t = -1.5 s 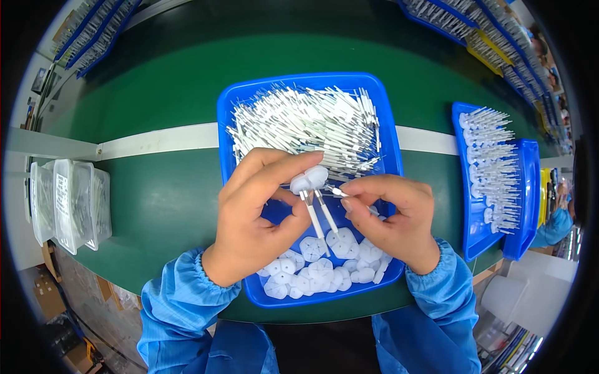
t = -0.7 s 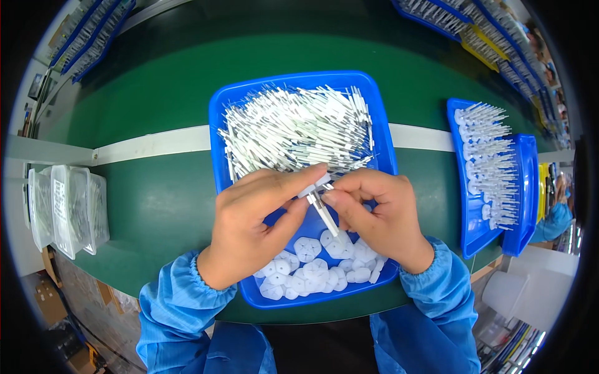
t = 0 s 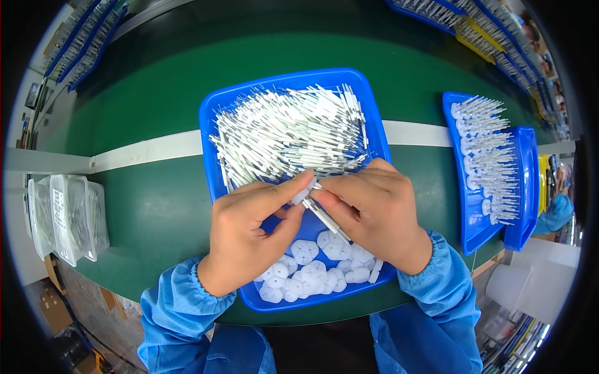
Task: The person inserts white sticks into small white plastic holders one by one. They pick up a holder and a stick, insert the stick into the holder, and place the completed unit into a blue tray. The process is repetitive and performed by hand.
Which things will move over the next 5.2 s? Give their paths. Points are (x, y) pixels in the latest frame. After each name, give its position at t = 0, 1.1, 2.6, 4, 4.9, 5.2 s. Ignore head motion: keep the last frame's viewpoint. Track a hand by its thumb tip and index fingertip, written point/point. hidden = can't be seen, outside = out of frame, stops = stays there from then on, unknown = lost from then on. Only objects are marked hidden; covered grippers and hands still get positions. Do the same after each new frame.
white plastic holder with sticks: (303, 193) (320, 204) (296, 222) hidden hidden hidden
left hand: (294, 208)/(310, 172) (307, 219)/(330, 181) (285, 220)/(290, 209) (268, 208)/(275, 200) (295, 234)/(301, 220) (312, 246)/(319, 223)
right hand: (318, 196)/(327, 192) (329, 211)/(332, 186) (319, 218)/(320, 213) (461, 223)/(477, 206) (370, 230)/(380, 224) (331, 181)/(331, 173)

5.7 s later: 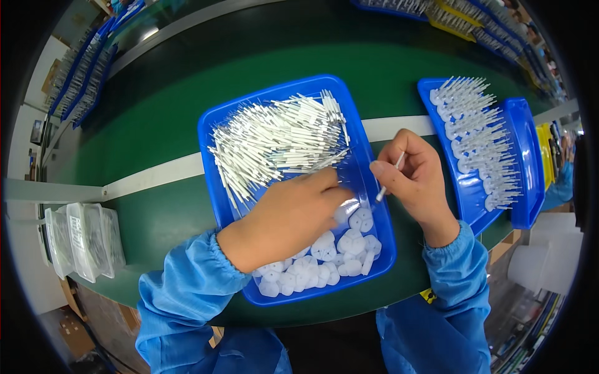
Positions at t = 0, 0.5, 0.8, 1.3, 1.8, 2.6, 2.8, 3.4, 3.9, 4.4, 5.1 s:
white plastic holder: (344, 211) (303, 187) (302, 185) (304, 183) (306, 185) (311, 187) (310, 193) (319, 204) (286, 189) (301, 186) (297, 180)
white stick with metal tip: (390, 177) (341, 189) (335, 191) (335, 191) (339, 193) (344, 194) (338, 197) (320, 206) (302, 216) (310, 214) (316, 199)
left hand: (332, 221)/(352, 198) (304, 200)/(303, 156) (301, 199)/(304, 164) (297, 197)/(305, 164) (297, 199)/(310, 166) (311, 210)/(307, 166) (312, 214)/(310, 174) (313, 217)/(323, 178) (286, 203)/(290, 172) (294, 198)/(305, 167) (293, 197)/(303, 164)
right hand: (371, 169)/(390, 163) (328, 192)/(345, 165) (321, 198)/(327, 185) (321, 197)/(328, 190) (318, 194)/(326, 189) (324, 196)/(325, 178) (328, 202)/(325, 169) (329, 203)/(331, 184) (345, 198)/(335, 186) (331, 196)/(335, 177) (325, 200)/(325, 184)

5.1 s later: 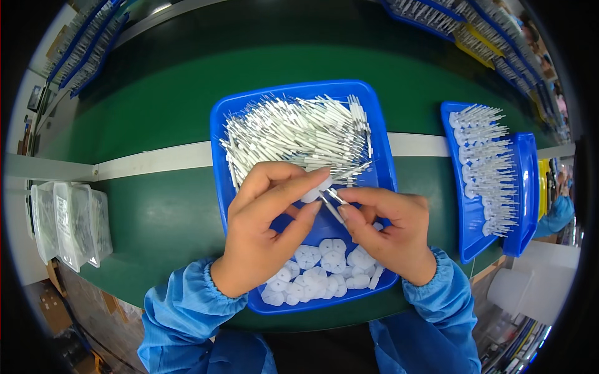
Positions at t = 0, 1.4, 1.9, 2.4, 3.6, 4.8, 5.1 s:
white plastic holder: (316, 190) (325, 205) (334, 213) (264, 175) (301, 189) (315, 203) (320, 196)
white stick with metal tip: (334, 212) hidden hidden (245, 220) (306, 225) hidden hidden
white stick with metal tip: (350, 207) hidden hidden (256, 217) (317, 222) hidden hidden
white stick with metal tip: hidden hidden hidden (297, 197) (344, 213) (346, 210) (355, 210)
left hand: (308, 207)/(326, 174) (322, 227)/(327, 185) (323, 231)/(343, 194) (245, 170)/(256, 143) (293, 208)/(305, 169) (300, 221)/(318, 189) (316, 222)/(316, 177)
right hand: (340, 212)/(343, 196) (344, 216)/(345, 181) (344, 220)/(342, 193) (323, 222)/(318, 213) (338, 218)/(335, 198) (327, 209)/(335, 205) (330, 210)/(338, 201)

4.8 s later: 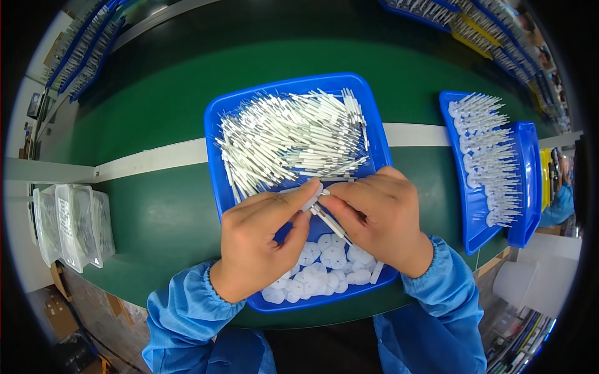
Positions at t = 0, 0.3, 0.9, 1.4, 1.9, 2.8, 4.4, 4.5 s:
white plastic holder: (313, 196) (318, 189) (321, 208) (327, 218) (340, 220) (477, 206) hidden hidden
left hand: (299, 215)/(315, 182) (314, 216)/(312, 169) (325, 230)/(324, 188) (321, 230)/(334, 191) (310, 231)/(336, 204) (285, 216)/(295, 207) (280, 175)/(280, 142) (279, 173)/(283, 139)
right hand: (325, 202)/(333, 197) (328, 203)/(336, 193) (333, 206)/(333, 184) (340, 220)/(337, 199) (355, 226)/(355, 215) (471, 221)/(478, 215) (336, 183)/(340, 170) (339, 175)/(343, 163)

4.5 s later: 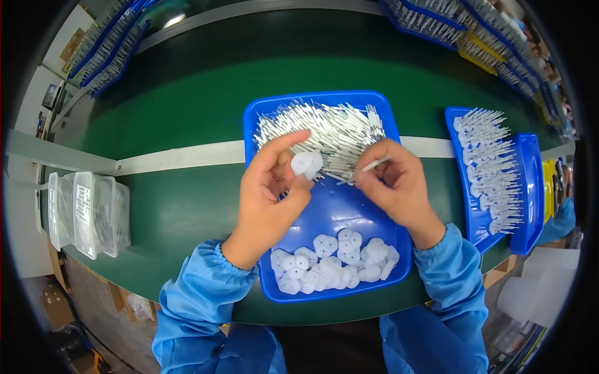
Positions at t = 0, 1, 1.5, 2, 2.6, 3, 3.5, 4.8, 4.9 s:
white plastic holder: (307, 165) (318, 160) (324, 166) (322, 175) (327, 180) (330, 185) (336, 190) (318, 165) (320, 167)
white stick with metal tip: (371, 166) (349, 179) (350, 175) (345, 180) hidden hidden hidden (335, 196) (339, 195)
left hand: (303, 174)/(308, 144) (313, 174)/(319, 143) (316, 182)/(328, 150) (317, 190)/(327, 157) (331, 198)/(335, 161) (329, 199)/(341, 167) (340, 209)/(339, 168) (316, 179)/(325, 149) (317, 181)/(327, 151)
right hand: (354, 179)/(358, 168) (344, 183)/(345, 170) (334, 180)/(340, 178) (337, 178)/(345, 176) (341, 188)/(344, 161) (338, 194)/(338, 170) (358, 186)/(358, 178) (354, 188)/(351, 176) (353, 186)/(349, 176)

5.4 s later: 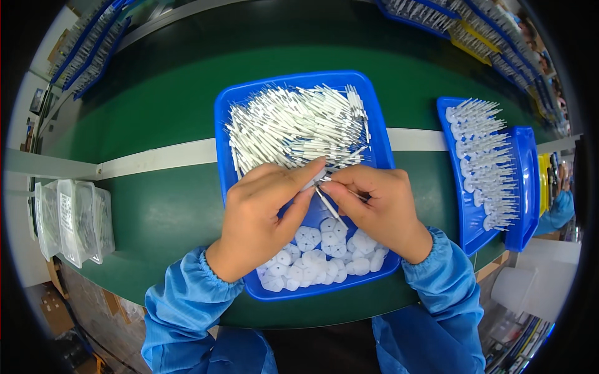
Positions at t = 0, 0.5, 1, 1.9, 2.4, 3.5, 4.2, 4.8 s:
white plastic holder: (314, 179) (310, 185) (318, 189) (295, 188) (275, 157) (289, 162) (307, 171) (305, 181)
white stick with metal tip: (329, 207) (329, 205) (321, 206) (302, 207) (285, 196) (309, 201) (320, 206) hidden
white stick with metal tip: (350, 192) (340, 188) (332, 192) (313, 201) (302, 185) (315, 197) (325, 206) hidden
white stick with metal tip: hidden hidden hidden hidden (351, 165) (333, 180) (341, 185) (334, 186)
left hand: (303, 191)/(321, 160) (307, 198)/(316, 165) (321, 205)/(319, 169) (309, 209)/(307, 167) (274, 174)/(278, 129) (282, 183)/(293, 144) (296, 188)/(311, 156) (295, 198)/(310, 166)
right hand: (323, 193)/(331, 187) (321, 189)/(329, 184) (329, 199)/(333, 169) (340, 184)/(340, 175) (342, 179)/(339, 167) (328, 188)/(326, 174) (318, 189)/(324, 181) (321, 187)/(330, 185)

